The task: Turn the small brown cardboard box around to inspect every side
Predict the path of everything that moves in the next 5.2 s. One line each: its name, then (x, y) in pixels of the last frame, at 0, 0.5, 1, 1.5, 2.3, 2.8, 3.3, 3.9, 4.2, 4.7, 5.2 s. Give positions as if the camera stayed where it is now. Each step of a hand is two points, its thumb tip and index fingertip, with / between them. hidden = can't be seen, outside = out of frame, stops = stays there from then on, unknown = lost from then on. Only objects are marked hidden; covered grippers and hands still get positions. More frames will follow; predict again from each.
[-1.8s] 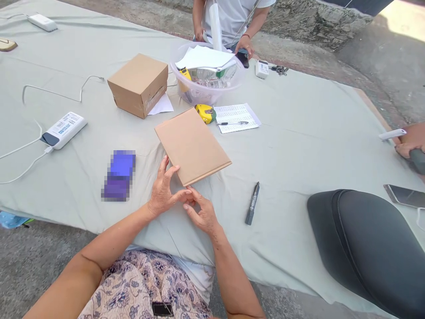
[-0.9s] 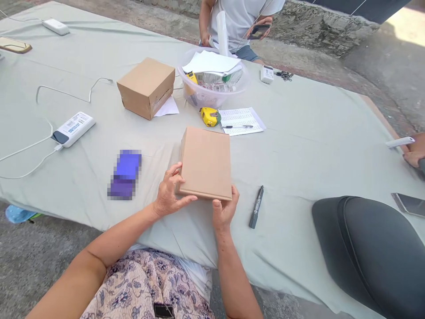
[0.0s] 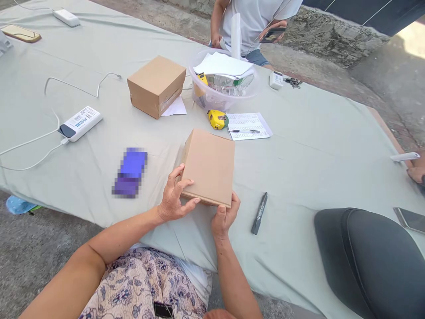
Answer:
small brown cardboard box: (208, 168) (210, 168) (211, 166) (210, 161) (212, 160) (219, 154) (213, 155) (206, 157) (210, 155) (223, 168) (219, 159)
left hand: (198, 198)/(193, 183) (195, 194)/(193, 175) (195, 190)/(185, 161) (190, 186)/(184, 163) (194, 186)/(183, 163) (186, 181)/(186, 161) (191, 186)/(188, 166) (194, 191)/(175, 162) (192, 191)/(176, 166) (195, 194)/(195, 174) (185, 178)/(183, 161)
right hand: (222, 205)/(227, 190) (220, 205)/(228, 190) (218, 200)/(228, 187) (209, 192)/(220, 186) (207, 193)/(218, 194) (217, 193)/(221, 193) (210, 193)/(210, 193) (202, 197)/(199, 200) (204, 197)/(198, 198) (196, 202)/(187, 202) (237, 213)/(228, 207)

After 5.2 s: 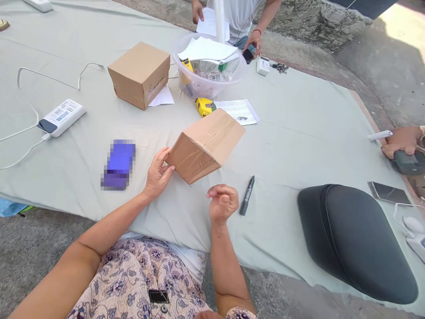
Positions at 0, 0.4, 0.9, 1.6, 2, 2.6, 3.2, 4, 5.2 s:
small brown cardboard box: (205, 145) (216, 158) (202, 146) (202, 154) (199, 154) (198, 148) (198, 152) (210, 147) (220, 155)
left hand: (173, 167)/(170, 150) (177, 172)/(182, 160) (168, 162)/(167, 153) (194, 184)/(180, 169) (188, 179)/(178, 168) (178, 172)/(174, 151) (173, 172)/(174, 160) (175, 174)/(176, 149) (187, 180)/(182, 155)
right hand: (223, 195)/(215, 190) (222, 198)/(239, 178) (211, 185)/(216, 176) (206, 184)/(220, 174) (202, 183)/(219, 171) (202, 182)/(218, 164) (212, 187)/(209, 172) (203, 182)/(206, 176) (205, 184)/(251, 161)

